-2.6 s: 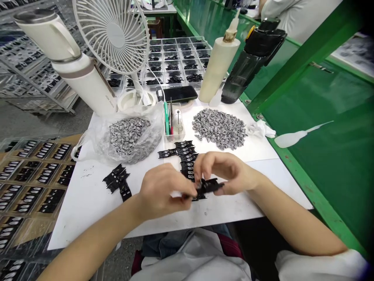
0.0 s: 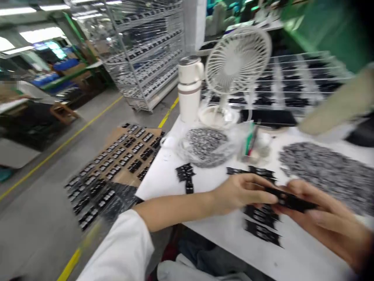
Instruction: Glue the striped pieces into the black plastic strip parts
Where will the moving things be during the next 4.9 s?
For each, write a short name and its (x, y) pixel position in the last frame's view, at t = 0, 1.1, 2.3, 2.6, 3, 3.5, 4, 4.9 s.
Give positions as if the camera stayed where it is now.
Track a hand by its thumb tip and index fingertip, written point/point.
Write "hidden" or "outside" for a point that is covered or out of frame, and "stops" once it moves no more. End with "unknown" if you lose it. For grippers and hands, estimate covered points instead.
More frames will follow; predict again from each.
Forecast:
black plastic strip part: (288, 200) (281, 202) (267, 192) (269, 196) (277, 197) (280, 198) (278, 196) (276, 192)
left hand: (283, 202)/(274, 190) (281, 205)/(268, 196) (266, 198)/(258, 191) (268, 203)/(260, 194) (277, 201)/(261, 193) (279, 201)/(265, 194) (274, 197)/(263, 191) (272, 195)/(262, 187)
right hand: (299, 206)/(288, 193) (302, 216)/(294, 198) (268, 200)/(271, 191) (272, 204)/(273, 193) (289, 205)/(282, 192) (291, 206)/(282, 190) (291, 203)/(285, 190) (287, 198)/(288, 190)

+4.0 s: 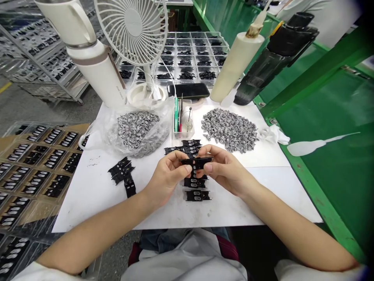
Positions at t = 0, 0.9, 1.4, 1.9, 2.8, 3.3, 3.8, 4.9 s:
small translucent glue bottle with long nozzle: (306, 148) (306, 148) (306, 148) (306, 148) (306, 148) (306, 148) (331, 152) (241, 174)
right hand: (204, 166)/(202, 155) (202, 163)/(204, 154) (204, 164)/(204, 154) (205, 172)/(201, 158) (210, 150)/(208, 146) (309, 157)/(307, 148) (294, 144)/(311, 134) (222, 170)/(212, 168)

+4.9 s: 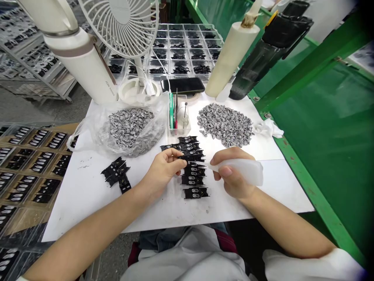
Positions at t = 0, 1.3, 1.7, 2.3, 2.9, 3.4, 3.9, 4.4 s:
small translucent glue bottle with long nozzle: (241, 171) (241, 171) (326, 155) (298, 140) stops
thin metal pick tool: (185, 113) (185, 113) (185, 113) (185, 113) (184, 113) (239, 125) (214, 151) (237, 128)
right hand: (220, 167)/(210, 165) (217, 166)/(209, 166) (280, 140)/(291, 128) (302, 143)/(295, 133) (183, 102)/(180, 106) (244, 120)/(227, 121) (220, 146)/(209, 150) (236, 123)/(223, 126)

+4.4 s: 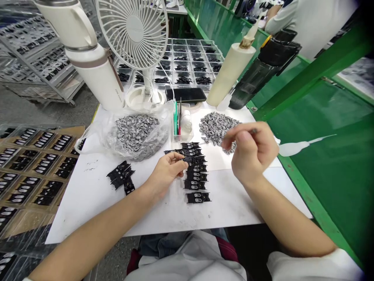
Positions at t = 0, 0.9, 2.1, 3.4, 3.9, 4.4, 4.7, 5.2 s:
black plastic strip part: (192, 160) (201, 168) (206, 192) (193, 176) (191, 170) (192, 164) stops
thin metal pick tool: (238, 137) (188, 122) stops
small grey striped piece: hidden hidden hidden hidden (149, 126) (199, 156) (195, 166) (192, 167)
left hand: (188, 164)/(184, 160) (195, 174)/(200, 173) (214, 214)/(216, 176) (203, 189)/(196, 160) (202, 182)/(195, 155) (203, 179)/(192, 149) (201, 177)/(193, 150) (200, 176)/(193, 151)
right hand: (238, 132)/(226, 135) (213, 161)/(210, 158) (213, 185)/(215, 171) (136, 137)/(134, 136) (155, 130)/(151, 127) (201, 160)/(199, 156) (197, 166)/(196, 164) (196, 166)/(195, 166)

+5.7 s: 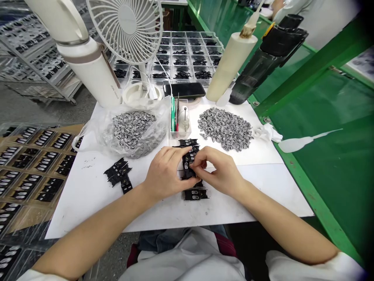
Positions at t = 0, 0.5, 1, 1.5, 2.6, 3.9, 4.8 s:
black plastic strip part: (189, 164) (199, 197) (206, 178) (203, 180) (193, 163) (194, 165) (195, 169)
small translucent glue bottle with long nozzle: (294, 144) (294, 144) (294, 144) (294, 144) (294, 144) (308, 149) (253, 170)
left hand: (196, 177)/(193, 149) (200, 219)/(212, 163) (194, 186)/(204, 181) (196, 186)/(202, 185) (190, 162)/(187, 165) (191, 162)/(186, 167) (192, 164)/(188, 168)
right hand: (197, 166)/(197, 168) (211, 198)/(195, 185) (218, 181)/(208, 171) (214, 182)/(204, 174) (198, 159)/(205, 171) (273, 146)/(279, 131) (229, 167)/(217, 167)

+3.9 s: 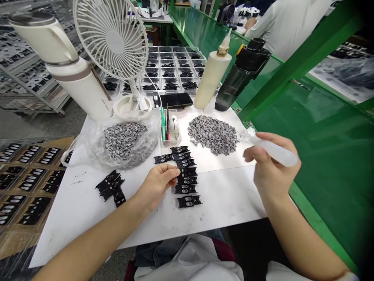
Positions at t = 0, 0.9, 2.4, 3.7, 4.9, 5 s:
black plastic strip part: (185, 172) (186, 176) (186, 177) (176, 167) (182, 166) (183, 165)
small translucent glue bottle with long nozzle: (276, 152) (232, 176) (229, 176) (279, 141) (281, 146) (281, 146)
left hand: (181, 169)/(177, 175) (182, 171)/(179, 176) (182, 171)/(179, 176) (176, 170)/(170, 165) (174, 162)/(172, 166) (175, 162)/(172, 166)
right hand: (251, 150)/(255, 136) (213, 173)/(204, 173) (208, 173)/(205, 174) (280, 154)/(269, 143) (176, 120)/(172, 121) (176, 120)/(173, 120)

